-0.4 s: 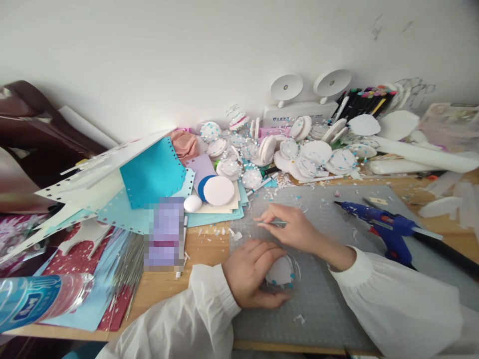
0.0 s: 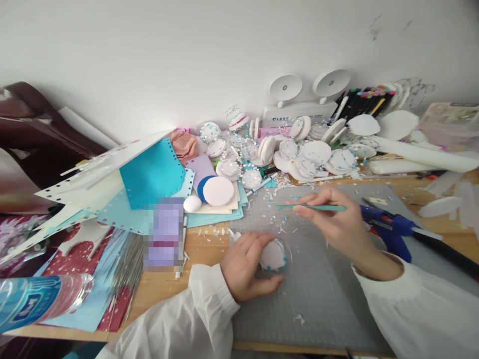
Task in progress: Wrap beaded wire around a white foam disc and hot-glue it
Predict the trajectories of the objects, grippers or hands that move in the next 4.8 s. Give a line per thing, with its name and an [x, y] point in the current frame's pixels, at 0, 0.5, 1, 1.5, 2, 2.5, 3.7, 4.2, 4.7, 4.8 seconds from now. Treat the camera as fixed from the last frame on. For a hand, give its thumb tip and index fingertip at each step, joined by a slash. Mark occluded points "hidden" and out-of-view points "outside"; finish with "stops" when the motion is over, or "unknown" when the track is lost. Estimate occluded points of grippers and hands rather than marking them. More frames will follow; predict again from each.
white foam disc with beaded wire: [273, 256] [269, 242] stops
teal tweezers: [314, 207] [331, 225] [314, 244] [310, 245] [314, 246] [318, 243] [326, 237] [352, 272] [390, 324] [366, 354]
left hand: [284, 279]/[280, 238] [280, 268]/[273, 238] [275, 257]/[275, 245] [270, 253]/[275, 254] [269, 251]/[273, 255] [271, 250]/[273, 253] [275, 256]/[277, 252] [276, 257]/[273, 259] [276, 284]/[284, 273] [293, 307]/[303, 312]
right hand: [297, 209]/[314, 210] [319, 224]/[336, 227] [305, 247]/[322, 247] [302, 248]/[319, 246] [303, 249]/[320, 246] [305, 245]/[323, 243] [315, 234]/[331, 235] unknown

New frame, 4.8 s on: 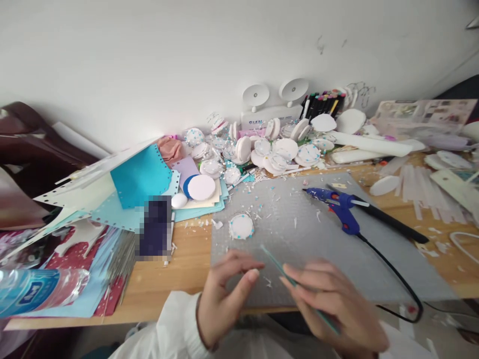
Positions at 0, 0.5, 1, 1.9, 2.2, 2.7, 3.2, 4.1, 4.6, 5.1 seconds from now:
teal tweezers: [299, 289] [262, 296] [236, 285] [237, 262] [237, 263] [237, 263] [237, 262] [247, 290] [307, 295] [300, 213]
blue hot glue gun: [335, 200] [335, 200] [335, 197] [290, 212] [290, 214] [289, 215] [290, 216] [333, 198] stops
left hand: [252, 267]/[262, 272] [259, 268]/[260, 292] [240, 262]/[234, 281] [244, 250]/[228, 262] [244, 252]/[228, 262] [243, 252]/[229, 263] [243, 252]/[229, 263] [246, 258]/[251, 282] [269, 253]/[270, 273] [245, 239]/[245, 212]
right hand: [297, 285]/[295, 294] [303, 284]/[288, 282] [331, 210]/[338, 206] [286, 224]/[295, 230] [287, 227]/[295, 233] [286, 227]/[295, 234] [286, 227]/[292, 230] [349, 229]/[377, 229] [289, 265]/[289, 278] [286, 210]/[294, 210]

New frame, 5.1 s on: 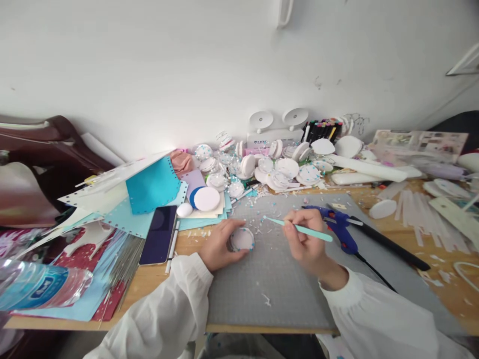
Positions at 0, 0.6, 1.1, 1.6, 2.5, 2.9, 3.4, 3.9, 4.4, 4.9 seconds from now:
teal tweezers: [299, 228] [302, 227] [298, 225] [290, 243] [286, 243] [286, 241] [285, 240] [281, 235] [314, 211] [314, 219]
left hand: [247, 251]/[248, 225] [246, 258]/[243, 229] [242, 255]/[240, 229] [246, 263]/[239, 229] [250, 259]/[238, 226] [249, 257]/[240, 222] [249, 256]/[239, 222] [248, 255]/[239, 223] [247, 251]/[237, 220] [247, 266]/[240, 218]
right hand: [287, 225]/[294, 225] [291, 221]/[298, 225] [288, 220]/[297, 225] [280, 239]/[287, 243] [275, 241]/[282, 245] [275, 237]/[281, 241] [275, 236]/[282, 241] [274, 232]/[279, 237] [307, 206]/[312, 209] [297, 217]/[300, 216]

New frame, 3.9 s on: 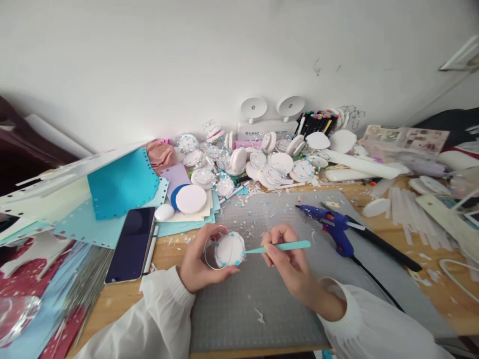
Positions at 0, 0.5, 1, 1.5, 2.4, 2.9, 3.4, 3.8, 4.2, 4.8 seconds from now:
white foam disc with beaded wire: [229, 250] [233, 245] [239, 254] [239, 254] [239, 254] [237, 251] [237, 252] [237, 252] [234, 253] [226, 249]
teal tweezers: [279, 247] [318, 218] [318, 229] [299, 253] [325, 222] [304, 219] [284, 237] [280, 255] [294, 211] [283, 218]
left hand: [239, 270]/[229, 231] [238, 263]/[227, 226] [238, 281]/[230, 224] [263, 253]/[262, 254] [183, 249]/[183, 258] [240, 268]/[234, 224] [244, 275]/[235, 225] [250, 256]/[251, 247] [238, 267]/[240, 237] [229, 241]/[222, 227]
right hand: [270, 243]/[276, 249] [310, 212]/[314, 215] [298, 226]/[301, 225] [286, 257]/[289, 253] [322, 220]/[322, 219] [299, 216]/[301, 216] [277, 235]/[270, 236] [269, 259]/[265, 252] [280, 210]/[290, 208] [275, 217]/[282, 217]

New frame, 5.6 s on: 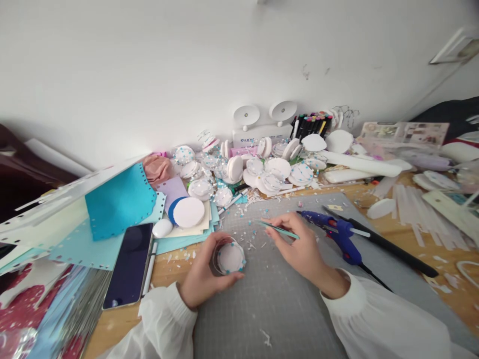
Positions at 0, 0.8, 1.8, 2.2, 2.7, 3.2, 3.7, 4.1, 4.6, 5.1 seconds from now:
white foam disc with beaded wire: [231, 258] [231, 257] [232, 251] [238, 259] [240, 265] stops
teal tweezers: [278, 229] [274, 227] [280, 226] [271, 223] [275, 222] [273, 223] [271, 223] [277, 222] [282, 248] [302, 230]
left hand: [240, 274]/[230, 238] [240, 281]/[233, 240] [225, 269]/[217, 229] [242, 292]/[237, 243] [242, 300]/[234, 240] [214, 260]/[213, 238] [214, 256]/[215, 242] [214, 257]/[216, 244] [245, 267]/[244, 249] [234, 230]/[234, 230]
right hand: [269, 228]/[273, 226] [267, 226]/[272, 224] [270, 226]/[275, 226] [265, 224]/[267, 226] [266, 223]/[271, 224] [264, 222]/[271, 224] [263, 224]/[269, 224] [266, 222]/[276, 225] [277, 246]/[293, 248] [300, 229]/[312, 231]

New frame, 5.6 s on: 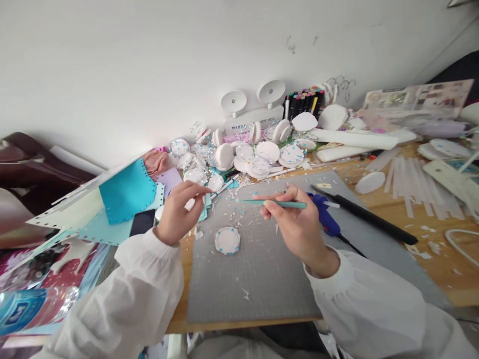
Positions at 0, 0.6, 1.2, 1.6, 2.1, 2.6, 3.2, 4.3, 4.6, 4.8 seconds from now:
teal tweezers: [275, 203] [232, 302] [193, 302] [199, 262] [198, 267] [211, 276] [215, 273] stops
blue hot glue gun: [320, 203] [320, 203] [316, 202] [310, 180] [269, 217] [246, 212] stops
left hand: [202, 195]/[212, 194] [228, 294]/[244, 304] [196, 276]/[199, 300] [210, 236]/[209, 256] [208, 248]/[203, 274] [224, 260]/[218, 287] [228, 259]/[220, 281] [231, 265]/[215, 278] stops
right hand: [268, 203]/[282, 204] [255, 345]/[242, 342] [304, 221]/[324, 208] [290, 200]/[308, 205] [257, 231]/[268, 236] [234, 243]/[237, 240] [233, 240]/[243, 235] [234, 240]/[243, 235] [233, 245]/[247, 238] [236, 247]/[246, 241]

